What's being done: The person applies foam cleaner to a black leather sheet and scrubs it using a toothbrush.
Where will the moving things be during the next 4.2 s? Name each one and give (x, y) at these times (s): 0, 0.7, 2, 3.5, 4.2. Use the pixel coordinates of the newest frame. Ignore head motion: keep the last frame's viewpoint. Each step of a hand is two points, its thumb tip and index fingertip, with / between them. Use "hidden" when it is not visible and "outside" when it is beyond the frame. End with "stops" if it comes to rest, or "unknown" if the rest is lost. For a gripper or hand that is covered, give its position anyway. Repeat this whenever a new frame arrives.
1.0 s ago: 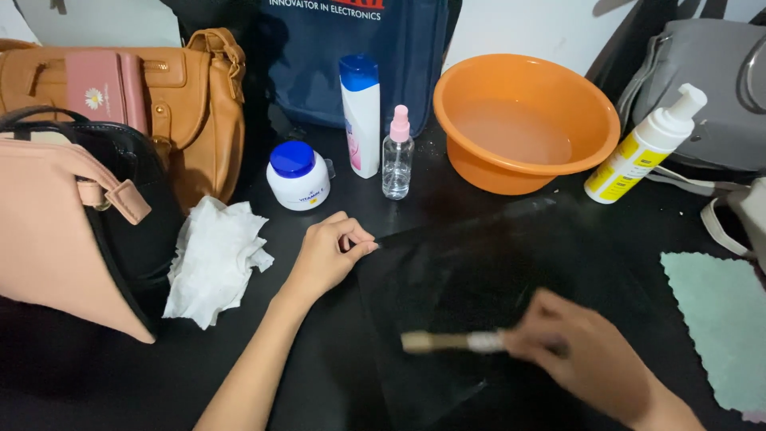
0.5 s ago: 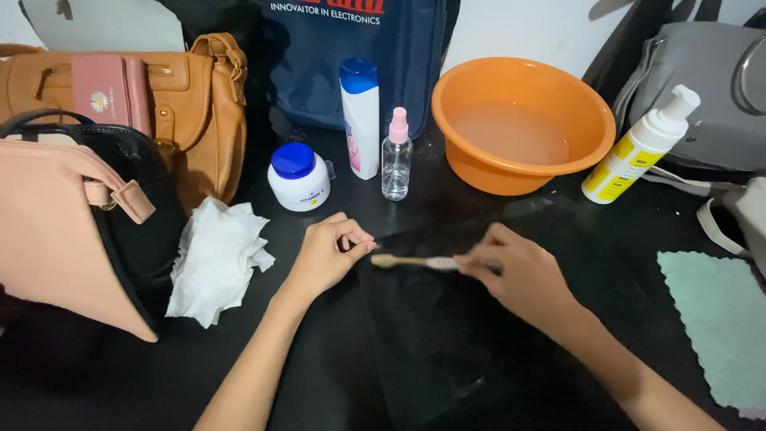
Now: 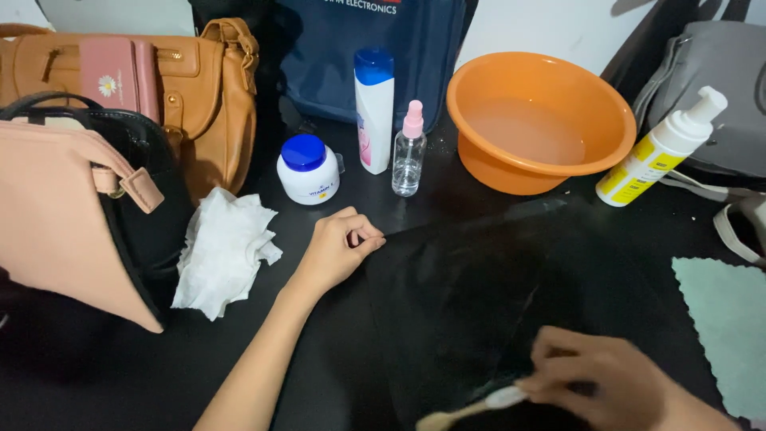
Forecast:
toothbrush with tan head and white handle: (491, 403) (558, 135) (663, 161) (511, 264) (475, 334)
right hand: (542, 387)/(526, 385) (586, 136)/(572, 133) (691, 194)/(682, 171) (549, 311)/(512, 259) (506, 332)/(473, 329)

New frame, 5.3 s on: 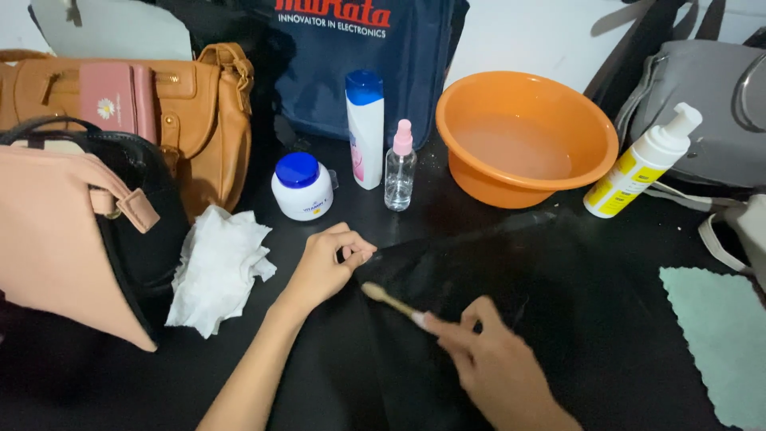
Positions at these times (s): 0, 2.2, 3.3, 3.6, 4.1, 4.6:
toothbrush with tan head and white handle: (414, 315) (593, 369) (455, 364) (540, 306) (613, 209) (695, 265)
right hand: (455, 339)/(433, 313) (610, 409)/(615, 392) (499, 366)/(456, 358) (590, 325)/(557, 301) (639, 230)/(650, 193) (705, 298)/(711, 287)

